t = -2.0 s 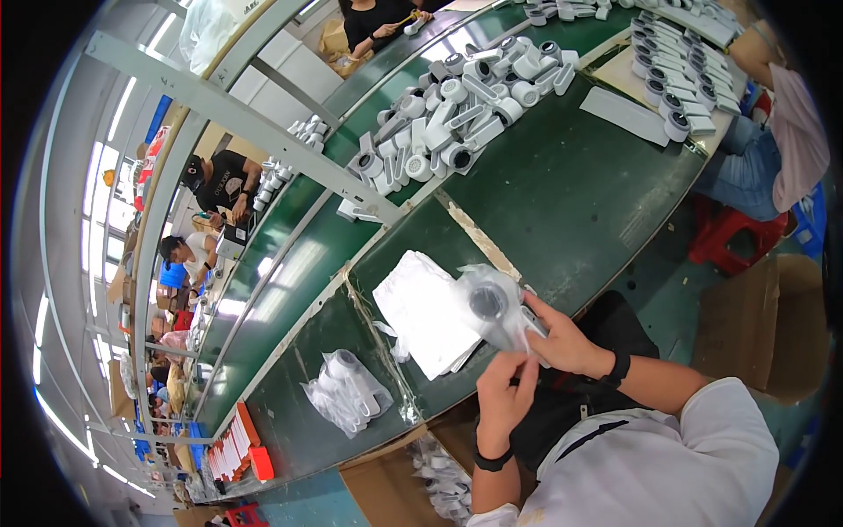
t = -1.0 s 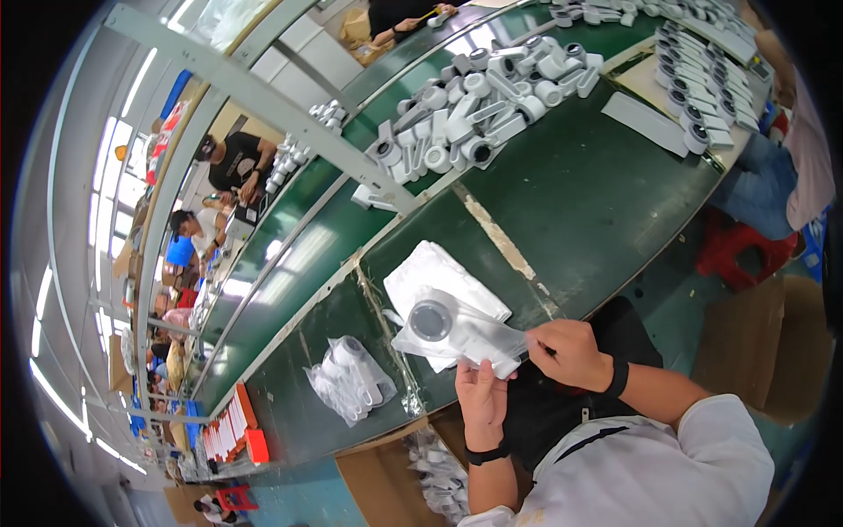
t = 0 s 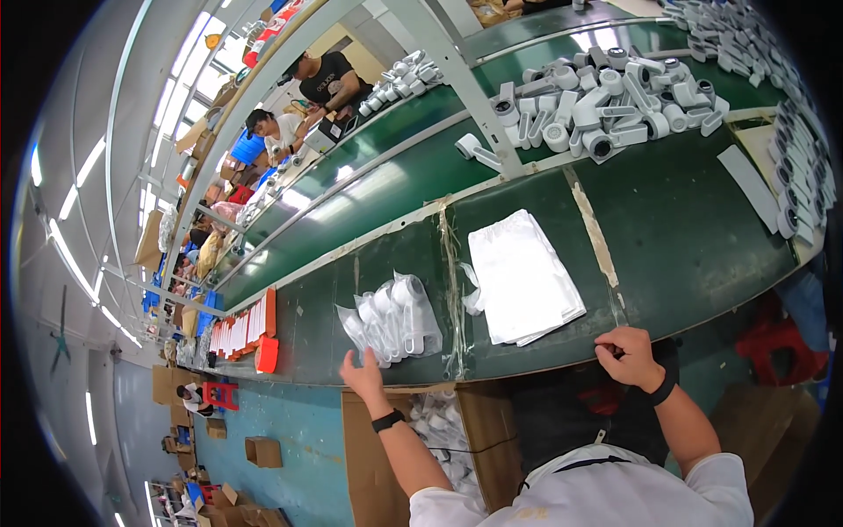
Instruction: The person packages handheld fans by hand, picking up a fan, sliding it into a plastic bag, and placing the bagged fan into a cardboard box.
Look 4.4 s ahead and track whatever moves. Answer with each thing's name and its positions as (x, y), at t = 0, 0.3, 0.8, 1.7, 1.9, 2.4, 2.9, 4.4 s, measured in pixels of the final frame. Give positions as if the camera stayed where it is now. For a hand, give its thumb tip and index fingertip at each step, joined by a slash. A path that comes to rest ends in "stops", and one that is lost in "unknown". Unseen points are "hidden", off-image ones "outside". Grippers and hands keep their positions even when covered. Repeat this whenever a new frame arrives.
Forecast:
white handheld fan in a plastic bag: (361, 329) (358, 327) (357, 330) (323, 403) (353, 457) hidden hidden hidden
bunch of bagged white fans: (400, 318) (398, 312) (393, 309) (348, 386) (368, 442) (416, 435) (410, 420) hidden
left hand: (373, 350)/(359, 351) (411, 328)/(375, 331) (412, 329)/(382, 330) (371, 402)/(346, 413) (386, 452)/(367, 470) (423, 438)/(428, 452) (422, 417)/(414, 425) (463, 333)/(460, 329)

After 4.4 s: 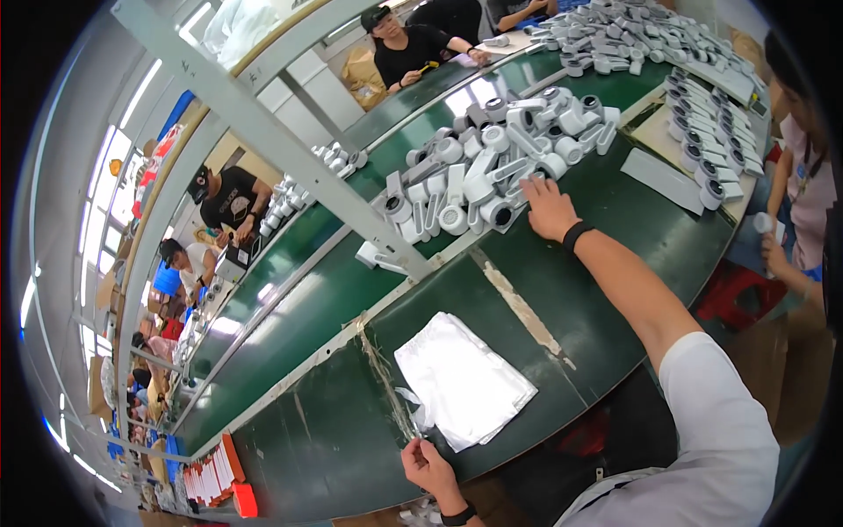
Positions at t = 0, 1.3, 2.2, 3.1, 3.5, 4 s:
white handheld fan: (537, 179) (572, 377) (535, 382) (529, 367) (555, 443) (528, 421)
clear plastic bag: hidden (471, 389) (500, 414) (499, 412) (517, 407) (504, 412)
left hand: (423, 441)/(418, 438) (472, 411)/(470, 409) (483, 411)/(483, 406) (489, 415)/(486, 411) (504, 415)/(501, 410) (494, 429)/(492, 426)
right hand: (534, 214)/(526, 181) (585, 406)/(582, 388) (536, 427)/(542, 398) (542, 407)/(545, 376) (587, 445)/(563, 386) (558, 432)/(538, 396)

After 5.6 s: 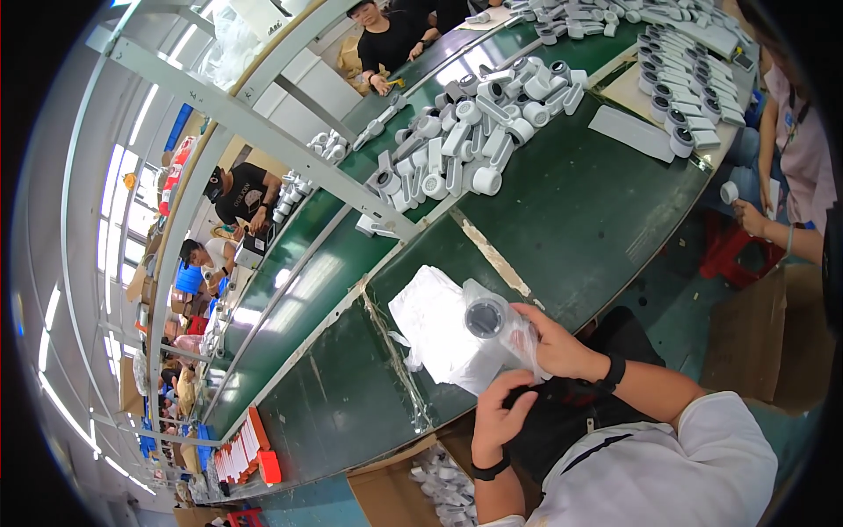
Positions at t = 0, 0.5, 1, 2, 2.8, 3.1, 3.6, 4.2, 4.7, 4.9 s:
white handheld fan: (497, 325) (461, 355) (364, 401) (363, 388) stops
clear plastic bag: (498, 332) (469, 356) (371, 399) (363, 388) stops
white handheld fan: (491, 173) (491, 173) (491, 173) (491, 173) (491, 173) (491, 173) (489, 194) (529, 302) (522, 320) (520, 324)
left hand: (521, 381)/(520, 376) (481, 376)/(477, 354) (386, 415)/(383, 413) (387, 414)/(372, 414) (414, 404)/(406, 402) (428, 389)/(428, 390) (431, 392)/(430, 393) (494, 366)/(486, 359) (480, 359)/(474, 355) (470, 359)/(465, 356)
right hand: (513, 341)/(508, 308) (516, 343)/(508, 332) (520, 338)/(519, 335) (531, 329)/(530, 324) (524, 310)/(523, 299) (515, 185)/(505, 159) (512, 177)/(501, 167) (548, 320)/(554, 305) (543, 339)/(549, 322) (540, 343)/(547, 326)

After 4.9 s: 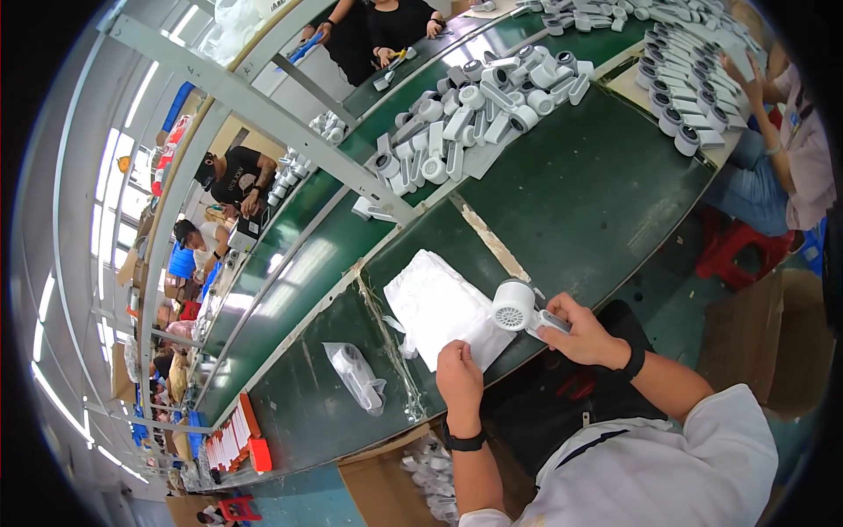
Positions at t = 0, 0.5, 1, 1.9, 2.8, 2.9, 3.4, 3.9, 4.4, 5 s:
white handheld fan: (522, 311) (507, 307) (476, 278) (497, 294) (497, 331) (497, 325) (497, 309) (464, 339) (364, 395) (345, 388)
clear plastic bag: (474, 335) (475, 338) (464, 339) (477, 345) (472, 328) (471, 323) (496, 324) (470, 343) (380, 393) (341, 389)
left hand: (468, 346)/(464, 343) (465, 342)/(460, 336) (438, 346)/(433, 335) (454, 342)/(458, 335) (474, 344)/(471, 331) (476, 343)/(473, 331) (533, 357)/(536, 347) (499, 361)/(486, 338) (395, 409)/(382, 398) (359, 406)/(341, 412)
right hand: (541, 332)/(549, 315) (512, 354)/(519, 323) (480, 322)/(487, 297) (508, 333)/(513, 306) (520, 349)/(510, 315) (517, 344)/(509, 308) (510, 328)/(514, 284) (497, 347)/(493, 323) (510, 342)/(508, 337) (532, 310)/(533, 308)

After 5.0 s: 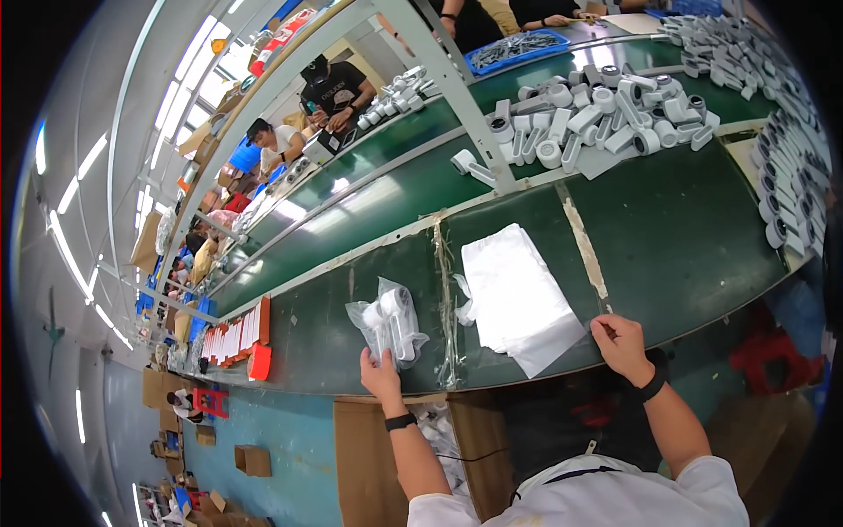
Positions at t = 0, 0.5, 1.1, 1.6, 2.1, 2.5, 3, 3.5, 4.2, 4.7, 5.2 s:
white handheld fan: (643, 141) (643, 141) (645, 140) (651, 119) (630, 225) (584, 379) (595, 351) (622, 330) (593, 317) (574, 292) (587, 304)
left hand: (385, 351)/(364, 350) (487, 347)/(483, 344) (481, 353)/(482, 357) (483, 359)/(484, 360) (473, 358)/(479, 361) (583, 409)/(589, 377) (591, 394)/(592, 363) (547, 354)/(545, 349) (536, 340)/(535, 337) (511, 331)/(513, 323) (532, 321)/(533, 316)
right hand: (596, 324)/(596, 323) (596, 322)/(595, 317) (641, 157)/(653, 135) (636, 134)/(641, 113) (638, 247)/(641, 223) (604, 395)/(596, 391) (601, 382)/(596, 356) (622, 361)/(622, 346) (575, 362)/(587, 333) (567, 330)/(579, 307) (582, 346)/(600, 308)

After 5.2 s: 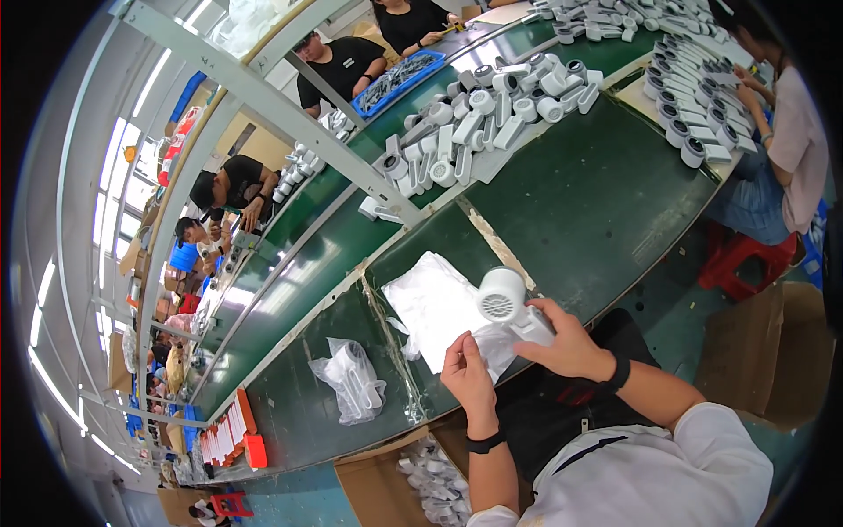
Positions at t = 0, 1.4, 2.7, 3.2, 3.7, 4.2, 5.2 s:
white handheld fan: (510, 304) (512, 315) (318, 410) (326, 392) stops
clear plastic bag: (494, 345) (505, 329) (319, 411) (325, 393) stops
white handheld fan: (590, 88) (590, 88) (590, 88) (590, 88) (590, 88) (593, 88) (613, 236)
clear plastic bag: hidden hidden hidden (475, 346) (488, 344) (495, 353) (482, 347)
left hand: (468, 338)/(469, 332) (537, 368)/(540, 361) (336, 427)/(318, 430) (382, 394)/(381, 395) (488, 372)/(473, 368) (490, 383)/(483, 382) (480, 368)/(476, 367)
right hand: (520, 344)/(526, 302) (526, 328)/(528, 291) (529, 330)/(528, 327) (522, 335)/(520, 331) (565, 172)/(570, 160) (581, 106)/(587, 95) (589, 297)/(588, 269)

